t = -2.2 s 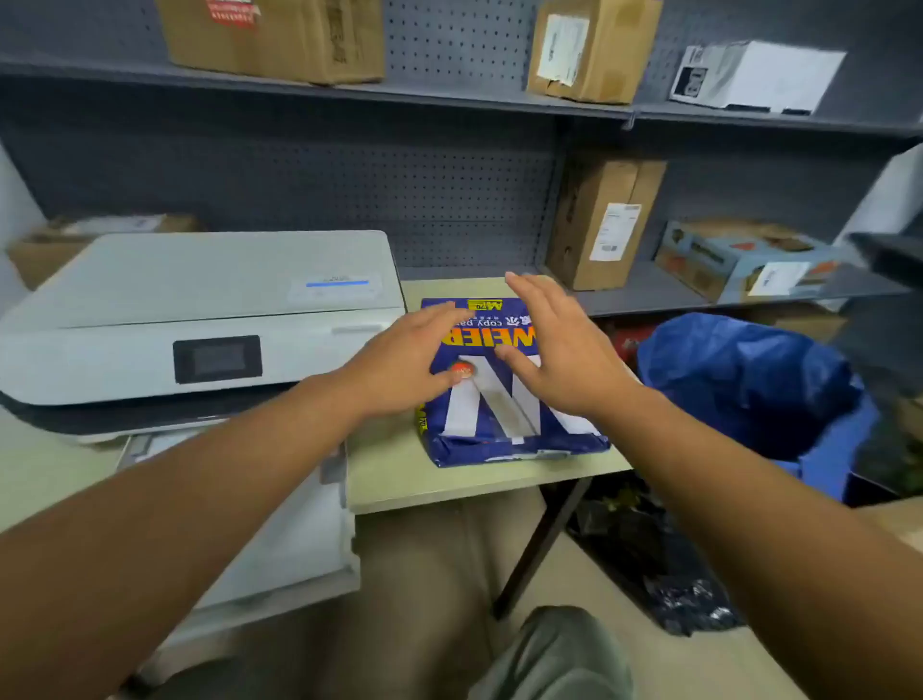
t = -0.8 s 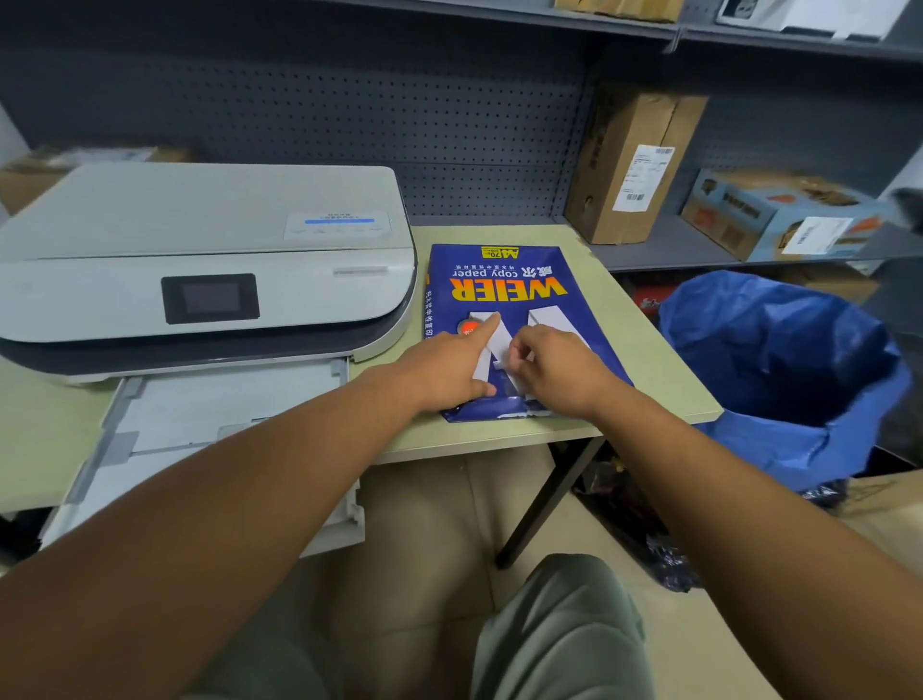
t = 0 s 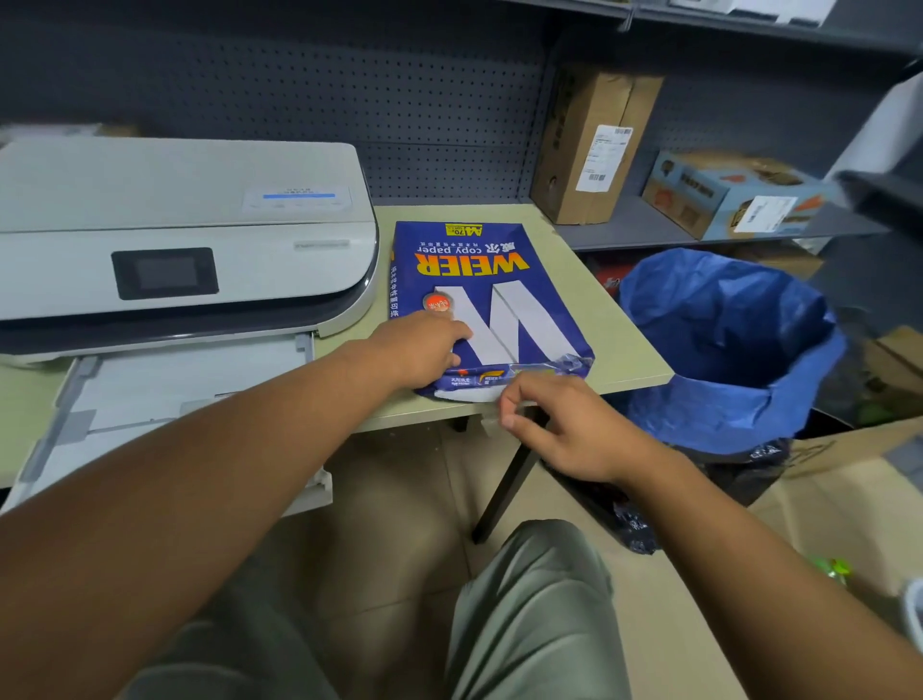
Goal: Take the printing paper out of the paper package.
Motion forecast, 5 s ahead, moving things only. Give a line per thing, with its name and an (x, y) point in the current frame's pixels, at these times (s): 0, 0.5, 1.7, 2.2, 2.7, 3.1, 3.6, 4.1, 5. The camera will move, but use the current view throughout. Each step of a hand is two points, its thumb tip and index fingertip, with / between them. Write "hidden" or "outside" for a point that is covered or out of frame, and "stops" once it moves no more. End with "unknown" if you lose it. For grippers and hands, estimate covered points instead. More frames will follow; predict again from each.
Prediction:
blue copy paper package: (480, 302) (482, 302) (481, 307) (476, 306) (476, 306) (477, 305) (480, 305) (487, 310) (509, 325)
white printing paper sheets: hidden hidden (477, 366) (477, 366) (477, 366) (478, 360) (478, 355) (494, 350) (520, 406)
left hand: (458, 355)/(465, 333) (473, 384)/(483, 334) (459, 337)/(454, 332) (461, 345)/(462, 331) (455, 341)/(457, 333) (460, 338)/(459, 328) (459, 335)/(459, 325) (460, 331)/(465, 324) (487, 359)/(482, 338)
right hand: (503, 415)/(506, 420) (509, 396)/(506, 395) (507, 370)/(501, 354) (502, 361)/(491, 336) (504, 361)/(493, 340) (520, 362)/(503, 337) (515, 353)/(511, 332) (545, 378)/(525, 354) (540, 411)/(524, 391)

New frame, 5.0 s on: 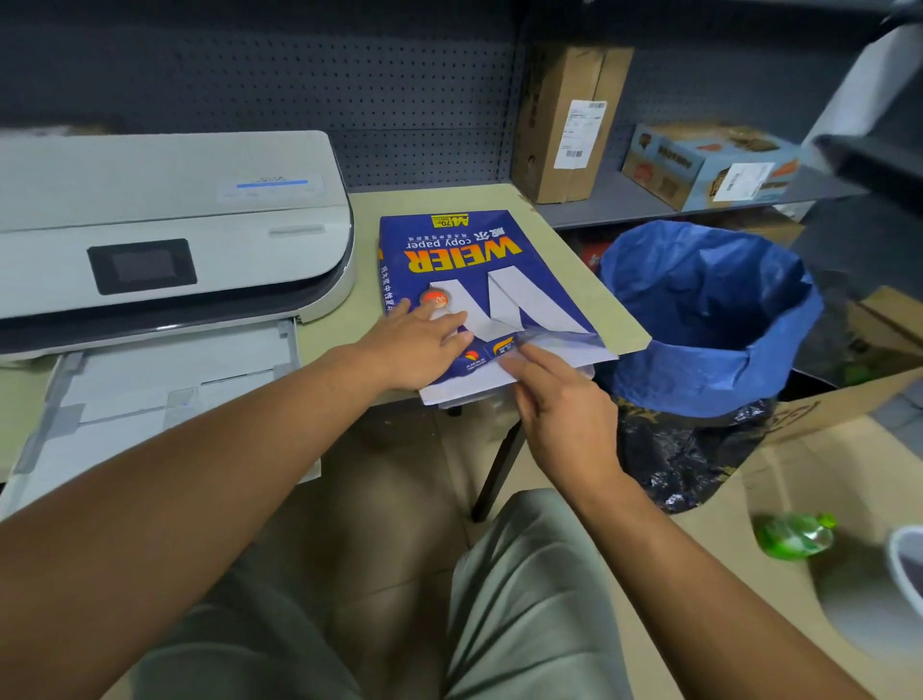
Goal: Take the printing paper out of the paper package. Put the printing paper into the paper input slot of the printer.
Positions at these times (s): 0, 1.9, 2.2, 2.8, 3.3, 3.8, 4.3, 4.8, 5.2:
white printing paper sheets: (498, 374) hidden (132, 448) (13, 548) (124, 545) (131, 516) (122, 496) (129, 484) (127, 456)

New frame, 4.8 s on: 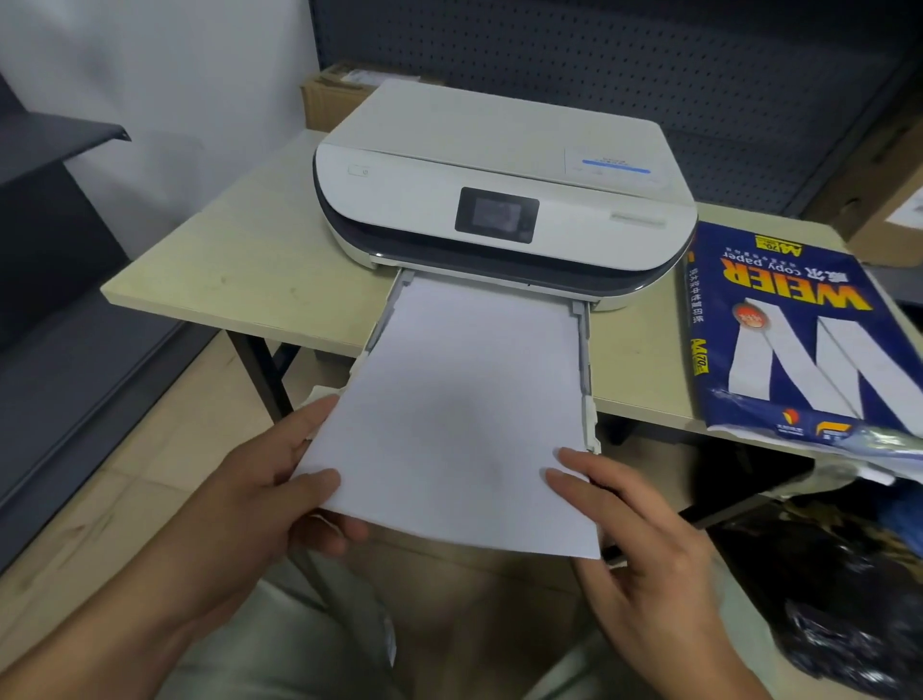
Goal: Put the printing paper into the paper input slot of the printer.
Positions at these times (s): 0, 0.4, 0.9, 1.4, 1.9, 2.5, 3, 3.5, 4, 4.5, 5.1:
white printing paper sheets: (470, 410) (477, 384) (477, 373) (479, 372) (487, 354) (487, 343) (485, 342) stops
left hand: (331, 476)/(376, 408) (345, 447)/(388, 390) (377, 468)/(385, 369) (377, 478)/(394, 401) (399, 413)/(404, 364) (417, 392)/(409, 341) (416, 390)/(400, 324) (385, 376)/(382, 356) (395, 334)/(394, 292) (376, 336)/(399, 290) (373, 332)/(399, 292)
right hand: (583, 535)/(551, 482) (574, 504)/(546, 452) (554, 486)/(549, 469) (562, 495)/(562, 470) (552, 451)/(557, 432) (557, 422)/(563, 406) (544, 424)/(571, 368) (542, 411)/(567, 363) (552, 382)/(563, 353) (570, 377)/(569, 341) (580, 380)/(568, 344)

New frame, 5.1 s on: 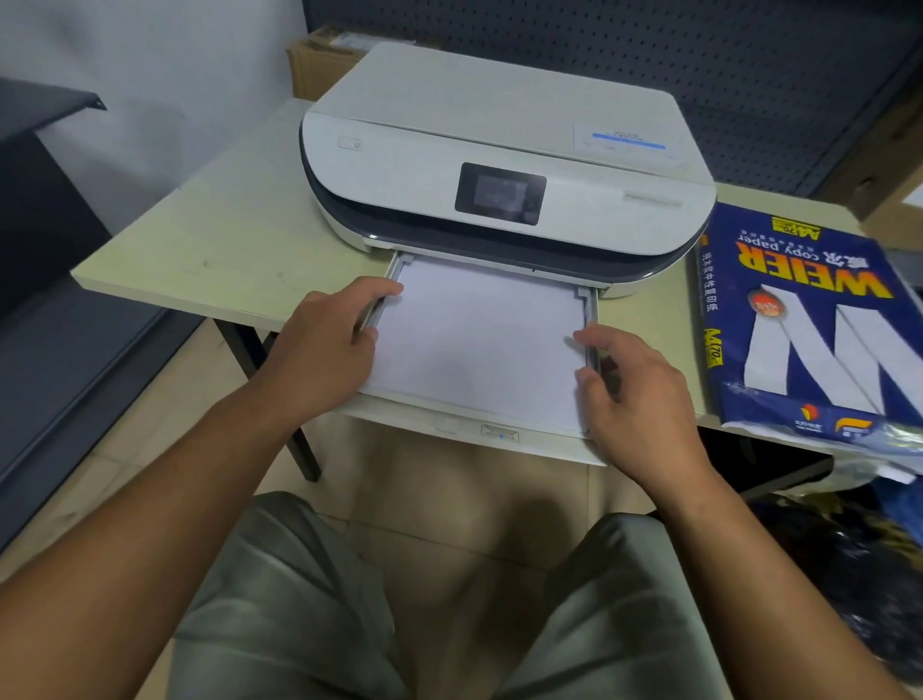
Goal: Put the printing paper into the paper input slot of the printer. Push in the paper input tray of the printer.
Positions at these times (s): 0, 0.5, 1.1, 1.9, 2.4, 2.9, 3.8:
printer paper input tray: (476, 424) (476, 424) (473, 421) (474, 410) (481, 360) (492, 321) (501, 289)
left hand: (368, 321)/(395, 278) (388, 329)/(400, 284) (424, 416)/(409, 287) (428, 420)/(425, 293) (449, 364)/(423, 232) (458, 323)/(438, 231) (472, 289)/(464, 202)
right hand: (588, 373)/(576, 334) (581, 371)/(577, 331) (525, 432)/(549, 339) (515, 434)/(534, 323) (525, 378)/(552, 280) (527, 335)/(555, 271) (535, 296)/(567, 223)

